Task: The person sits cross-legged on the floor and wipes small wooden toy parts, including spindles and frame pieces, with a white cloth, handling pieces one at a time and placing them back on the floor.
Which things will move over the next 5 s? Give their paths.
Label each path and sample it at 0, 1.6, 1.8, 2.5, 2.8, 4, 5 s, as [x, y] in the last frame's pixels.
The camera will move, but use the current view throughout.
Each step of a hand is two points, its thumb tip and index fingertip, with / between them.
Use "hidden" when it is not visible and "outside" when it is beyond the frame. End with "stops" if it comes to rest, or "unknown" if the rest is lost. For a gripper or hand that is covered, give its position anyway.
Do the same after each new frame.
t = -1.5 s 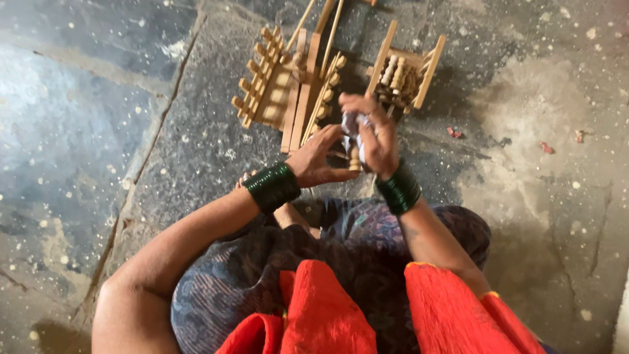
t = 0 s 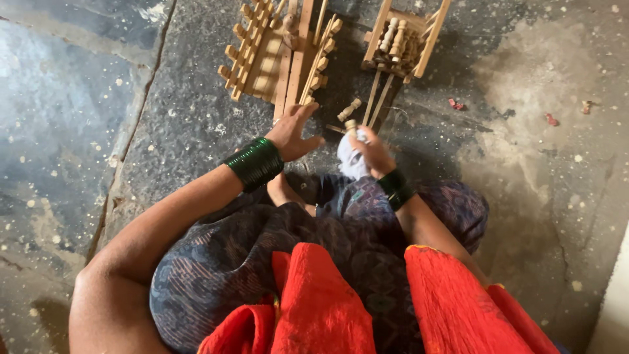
white cloth: [351, 157] outside [292, 21] [336, 101] [342, 95] [330, 108] [365, 83]
small turned wooden spindle: [351, 127] hidden hidden hidden hidden hidden [361, 107]
round-headed wooden peg figure: [290, 31] hidden hidden [321, 118] [321, 114] [321, 120] [306, 106]
left hand: [323, 142]/[317, 100] [322, 174]/[325, 155] [304, 177]/[305, 157] [325, 139]/[309, 110] [311, 116]/[307, 112] [315, 136]/[306, 112] [299, 122]/[288, 101]
right hand: [346, 130]/[349, 120] [278, 2]/outside [284, 28]/[275, 4] [346, 99]/[340, 93] [362, 101]/[352, 89] [349, 108]/[329, 111] [379, 88]/[384, 75]

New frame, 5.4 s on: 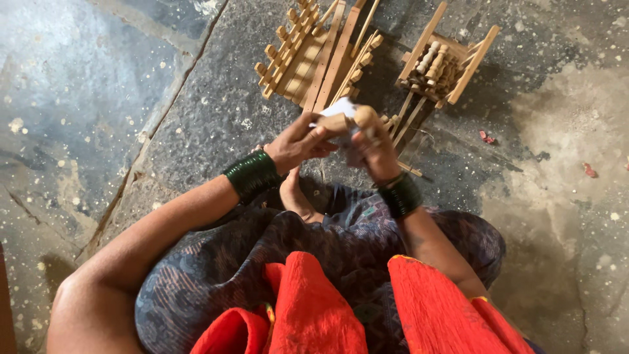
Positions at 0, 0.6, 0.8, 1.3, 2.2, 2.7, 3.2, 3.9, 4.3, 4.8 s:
white cloth: [343, 116] [323, 123] [341, 144] [327, 159] [362, 120] [356, 126] [418, 117] [408, 117] [421, 115] [327, 161]
round-headed wooden peg figure: [342, 122] [344, 136] [335, 135] [334, 141] [346, 126] [348, 131] [405, 112] [396, 110] [397, 118] [397, 118]
left hand: [320, 128]/[327, 119] [329, 145]/[327, 104] [330, 150]/[335, 112] [326, 149]/[334, 129] [328, 130]/[338, 112] [324, 122]/[322, 122] [262, 138]/[251, 109] [261, 163]/[256, 152] [255, 224]/[247, 218] [278, 192]/[269, 189]
right hand: [361, 133]/[354, 113] [330, 147]/[340, 121] [334, 149]/[339, 125] [329, 158]/[335, 124] [355, 142]/[353, 118] [352, 151]/[359, 120] [405, 110]/[417, 97] [394, 118]/[414, 98] [423, 108]/[437, 96] [333, 133]/[330, 144]

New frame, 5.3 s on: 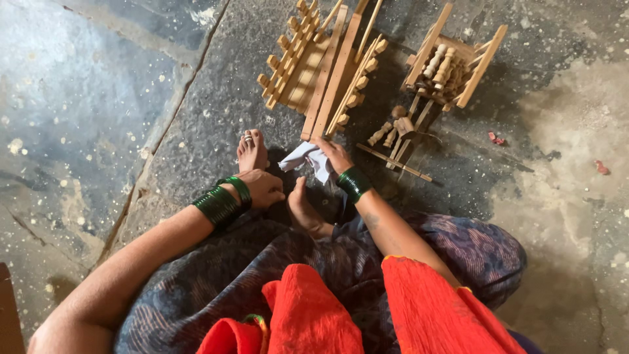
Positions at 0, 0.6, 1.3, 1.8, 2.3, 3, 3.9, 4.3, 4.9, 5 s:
white cloth: [307, 160] [297, 178] [325, 143] [406, 113] [454, 124] [379, 139] [349, 163] [349, 167] [352, 164] [350, 162]
long wooden bar: [336, 77] [327, 65] [378, 120] [379, 134] [393, 125] [457, 150] [344, 161] [352, 171] [342, 144] [341, 143]
left hand: [284, 197]/[280, 195] [298, 145]/[283, 119] [308, 161]/[303, 137] [315, 171]/[312, 148] [321, 165]/[320, 140] [325, 174]/[328, 127] [339, 171]/[345, 130] [342, 168]/[351, 152] [320, 141]/[344, 131] [322, 142]/[343, 131]
right hand: [313, 133]/[304, 140] [298, 158]/[291, 154] [321, 163]/[320, 149] [401, 110]/[404, 99] [480, 105]/[467, 88] [365, 144]/[367, 139] [333, 164]/[340, 154] [330, 172]/[340, 143] [332, 170]/[340, 158] [329, 168]/[338, 154]

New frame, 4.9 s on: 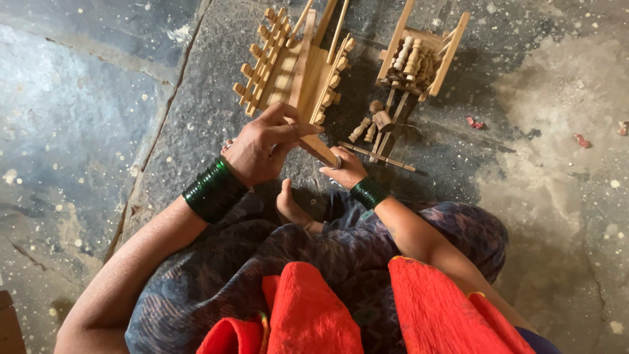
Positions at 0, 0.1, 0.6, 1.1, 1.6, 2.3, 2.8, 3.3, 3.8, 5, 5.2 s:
white cloth: [338, 162] [336, 161] [324, 172] [329, 159] [332, 164] [344, 159] [346, 157] [356, 149] [363, 144] [290, 152] [292, 161]
long wooden bar: [309, 141] [307, 139] [313, 168] [308, 159] [351, 100] [359, 86] [354, 94] [356, 91] [359, 96] [361, 102] [361, 102]
long wooden bar: [302, 67] [302, 67] [302, 67] [302, 67] [302, 67] [302, 67] [302, 67] [302, 67] [302, 67] [289, 74] [283, 70]
left hand: [297, 142]/[318, 130] [299, 143]/[317, 129] [325, 175]/[319, 163] [322, 168]/[319, 150] [318, 151]/[320, 119] [301, 167]/[305, 162] [297, 176]/[300, 171] [296, 175]/[299, 171] [295, 174]/[299, 170] [287, 184]/[291, 180] [278, 165]/[275, 150]
right hand: [319, 171]/[326, 158] [316, 168]/[323, 154] [308, 178]/[311, 155] [322, 166]/[320, 151] [322, 159]/[325, 153] [335, 139]/[340, 150] [335, 138]/[345, 139] [345, 135]/[362, 115] [356, 139]/[366, 118] [279, 132]/[277, 138] [279, 147]/[278, 143]

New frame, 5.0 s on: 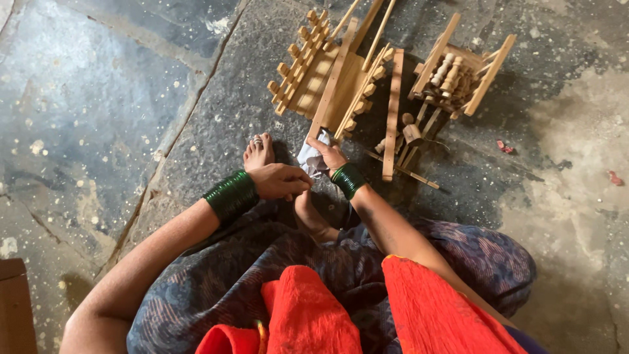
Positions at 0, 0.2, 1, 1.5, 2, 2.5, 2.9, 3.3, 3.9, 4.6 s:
white cloth: [313, 155] [313, 164] [338, 172] [327, 187] [342, 172] [336, 177] [330, 181] [322, 186] [319, 188] [336, 176]
long wooden bar: [332, 81] [325, 75] [289, 187] [285, 187] [304, 153] [324, 156] [326, 171] hidden hidden [317, 175]
left hand: [307, 188]/[310, 184] [301, 167]/[299, 152] [273, 96]/[304, 92] [267, 91]/[301, 88] [301, 113]/[318, 110] [343, 160]/[357, 123] [348, 185]/[362, 162] [350, 199]/[345, 191] [344, 205]/[350, 184] [331, 182]/[337, 173]
right hand: [305, 134]/[300, 139] [302, 149]/[302, 145] [327, 173]/[330, 164] [315, 189]/[310, 177] [333, 178]/[336, 162] [309, 173]/[321, 140] [316, 171]/[318, 158] [313, 180]/[316, 160] [314, 174]/[315, 146] [318, 174]/[328, 168]

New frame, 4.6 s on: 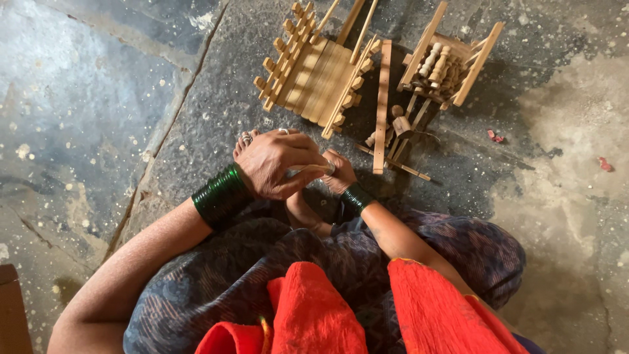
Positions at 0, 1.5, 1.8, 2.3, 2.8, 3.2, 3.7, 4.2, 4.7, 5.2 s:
white cloth: [328, 170] [304, 167] [313, 164] [327, 168] [326, 173] [327, 172] [329, 171] [331, 171] [314, 160] [339, 169]
long wooden bar: [307, 170] hidden [299, 162] [304, 163] [308, 171] [308, 172] [305, 168] [305, 156] [310, 154] [317, 155]
left hand: [320, 177]/[326, 167] [325, 174]/[350, 135] [319, 170]/[332, 143] [317, 153]/[321, 137] [323, 157]/[325, 153] [330, 192]/[340, 171] [326, 183]/[333, 166] [310, 119]/[301, 119] [325, 138]/[307, 130] [320, 144]/[310, 124]
right hand: [309, 169]/[320, 162] [285, 172]/[290, 135] [293, 171]/[296, 154] [307, 171]/[318, 165] [304, 176]/[311, 164] [286, 173]/[289, 147] [296, 177]/[300, 157] [311, 168]/[322, 163] [298, 163]/[302, 145] [320, 162]/[325, 159]

